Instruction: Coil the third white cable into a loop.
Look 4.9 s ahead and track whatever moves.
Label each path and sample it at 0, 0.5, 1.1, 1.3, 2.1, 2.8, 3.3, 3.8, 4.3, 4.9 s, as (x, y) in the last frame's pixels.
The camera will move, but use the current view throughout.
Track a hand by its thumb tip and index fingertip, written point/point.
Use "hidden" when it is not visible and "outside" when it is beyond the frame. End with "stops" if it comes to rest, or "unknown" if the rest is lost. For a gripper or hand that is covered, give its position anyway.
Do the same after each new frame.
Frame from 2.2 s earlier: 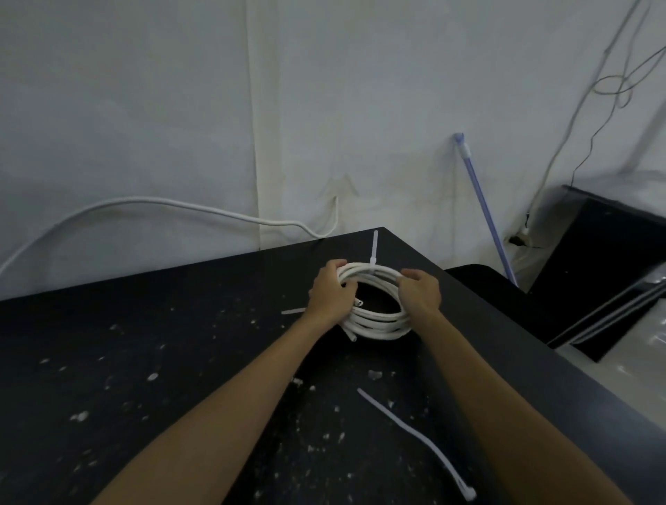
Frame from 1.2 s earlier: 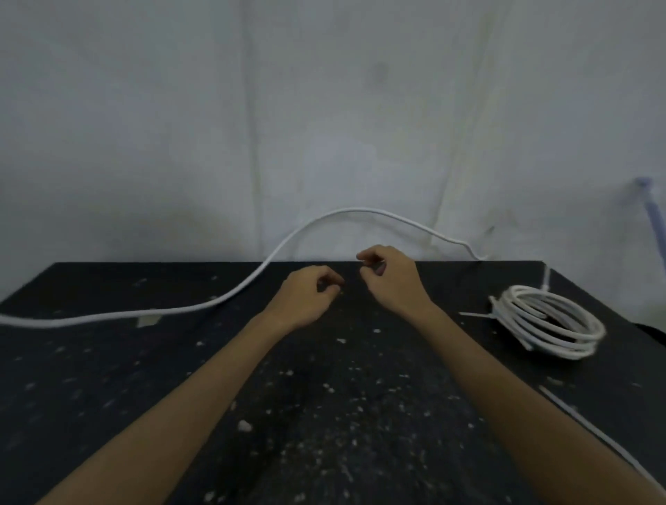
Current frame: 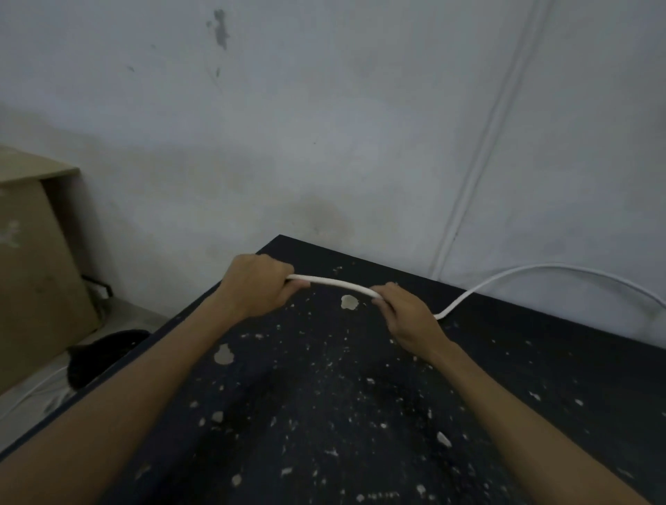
thick white cable: (463, 297) (446, 241) (462, 188) (499, 146) (473, 204) (483, 162) (470, 187) (449, 260) (499, 254) (472, 317)
left hand: (310, 276)/(281, 282) (301, 232)/(273, 269) (344, 180)/(344, 242) (343, 190)/(340, 252) (381, 211)/(357, 251) (366, 227)/(376, 293) (401, 297)/(429, 312) (525, 285)/(472, 267) (499, 261)/(494, 286) (577, 367)/(548, 422)
right hand: (372, 297)/(366, 293) (497, 293)/(486, 303) (508, 281)/(503, 320) (594, 229)/(589, 277) (584, 281)/(560, 292) (574, 314)/(585, 258) (559, 303)/(564, 250) (504, 321)/(482, 261) (590, 337)/(577, 324) (568, 373)/(525, 342)

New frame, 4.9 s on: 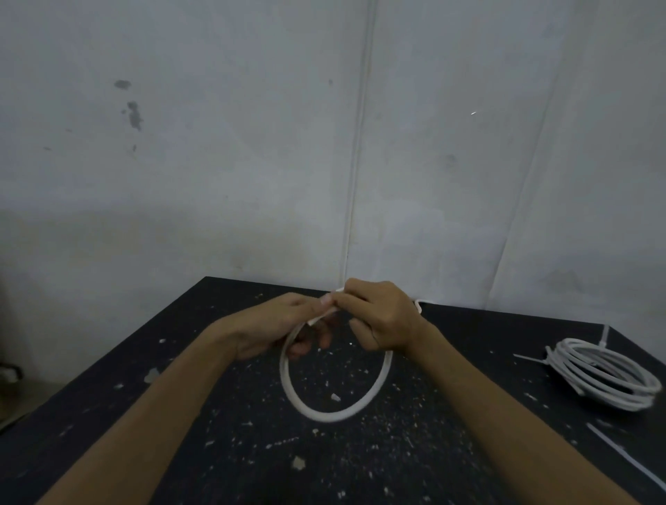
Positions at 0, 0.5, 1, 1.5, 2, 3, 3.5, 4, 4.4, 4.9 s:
thick white cable: (333, 300) (336, 279) (278, 243) (298, 244) (317, 270) (364, 272) (354, 263) (346, 260) (350, 264) (333, 259)
left hand: (335, 295)/(333, 330) (309, 277)/(299, 303) (220, 252)/(223, 276) (249, 279)/(262, 297) (282, 287)/(297, 300) (318, 312)/(346, 321) (302, 296)/(335, 305) (302, 287)/(313, 309) (299, 277)/(306, 293) (275, 287)/(274, 314)
right hand: (350, 306)/(328, 295) (383, 285)/(368, 276) (329, 255)/(315, 241) (346, 255)/(338, 243) (346, 266)/(336, 261) (303, 299)/(324, 302) (319, 298)/(315, 312) (308, 350)/(295, 319) (332, 335)/(335, 340) (309, 371)/(319, 355)

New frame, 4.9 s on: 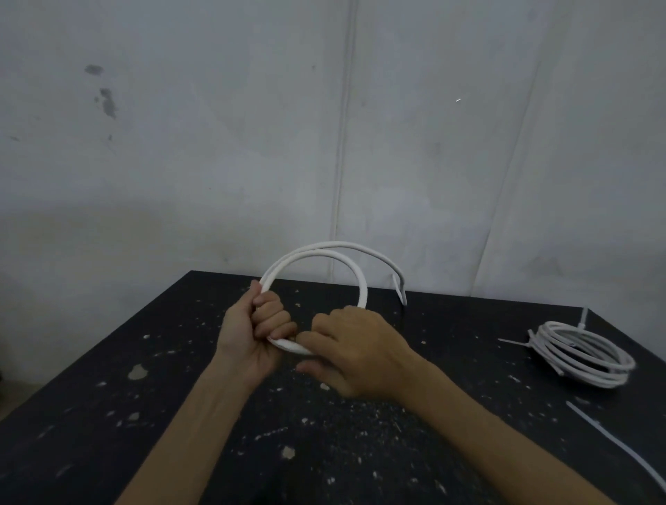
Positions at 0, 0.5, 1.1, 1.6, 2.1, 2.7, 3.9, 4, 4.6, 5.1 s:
thick white cable: (317, 248) (297, 252) (265, 244) (282, 214) (306, 201) (306, 194) (342, 222) (339, 225) (358, 214) (383, 225)
left hand: (259, 277)/(257, 304) (256, 266)/(238, 287) (228, 248)/(224, 268) (236, 231)/(233, 254) (250, 226)/(249, 253) (247, 229)/(254, 258) (297, 278)/(314, 285) (294, 251)/(311, 261) (320, 264)/(311, 283) (302, 333)/(314, 335)
right hand: (295, 361)/(305, 344) (336, 256)/(332, 231) (335, 260)/(334, 283) (341, 249)/(341, 279) (380, 236)/(362, 259) (368, 276)/(358, 301) (390, 242)/(377, 274) (384, 240)/(371, 273) (407, 234)/(394, 263) (436, 250)/(420, 278)

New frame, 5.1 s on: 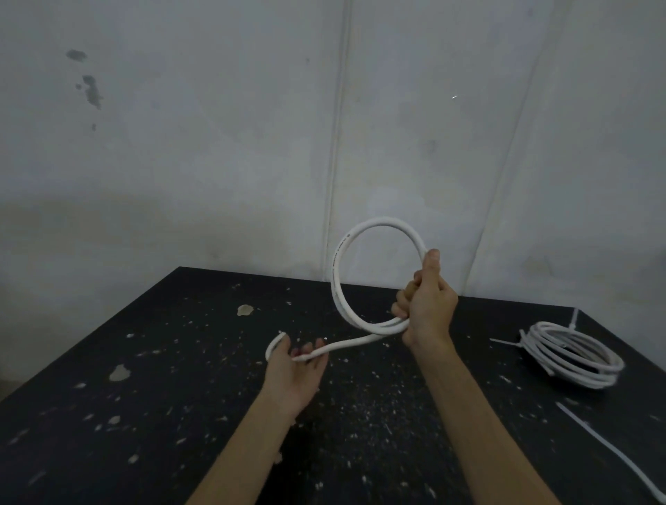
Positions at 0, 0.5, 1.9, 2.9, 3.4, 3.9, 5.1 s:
thick white cable: (377, 223) (335, 275) (322, 313) (295, 294) (308, 312) (308, 286) (303, 326)
left hand: (292, 333)/(304, 335) (267, 309)/(274, 334) (285, 315)/(313, 349) (277, 304)/(262, 322) (298, 322)/(289, 338) (293, 292)/(298, 306) (311, 336)/(314, 328)
right hand: (430, 250)/(414, 278) (367, 276)/(377, 312) (343, 311)/(354, 337) (341, 284)/(334, 294) (301, 287)/(305, 301) (331, 269)/(336, 307) (308, 329)/(312, 339)

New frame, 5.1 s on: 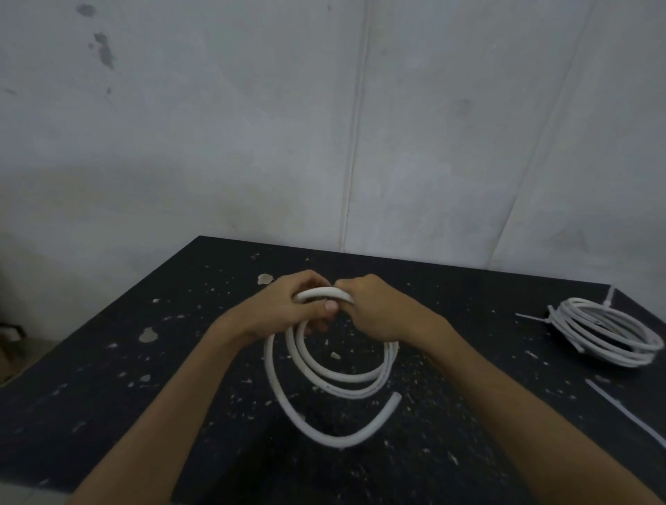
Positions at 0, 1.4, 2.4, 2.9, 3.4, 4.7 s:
thick white cable: (327, 294) (327, 253) (350, 270) (358, 308) (358, 275) (340, 311)
left hand: (336, 304)/(338, 296) (305, 277)/(292, 292) (308, 276)/(325, 313) (336, 300)/(337, 335) (315, 282)/(328, 315) (350, 312)/(343, 337)
right hand: (332, 298)/(335, 307) (388, 273)/(375, 284) (385, 259)/(383, 250) (366, 280)/(363, 267) (399, 275)/(397, 265) (372, 314)/(344, 296)

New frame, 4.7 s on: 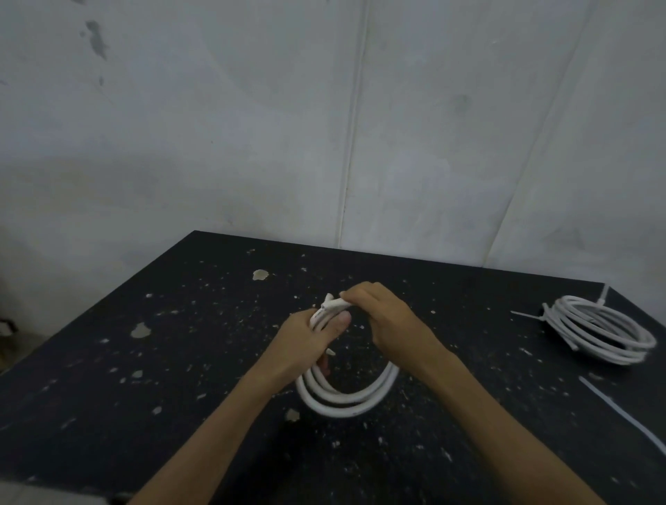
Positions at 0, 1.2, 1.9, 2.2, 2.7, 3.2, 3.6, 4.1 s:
thick white cable: (335, 307) (347, 276) (356, 277) (358, 296) (366, 317) (374, 297) (363, 299) (362, 286)
left hand: (346, 308)/(338, 334) (307, 290)/(315, 320) (320, 328)/(340, 336) (287, 306)/(313, 289) (375, 316)/(371, 307) (354, 295)/(358, 312) (330, 295)/(342, 312) (334, 316)/(343, 318)
right hand: (368, 310)/(340, 292) (395, 301)/(372, 320) (385, 294)/(375, 297) (371, 299)/(365, 294) (364, 324)/(355, 309) (408, 308)/(399, 299) (392, 309)/(384, 301) (402, 297)/(393, 290)

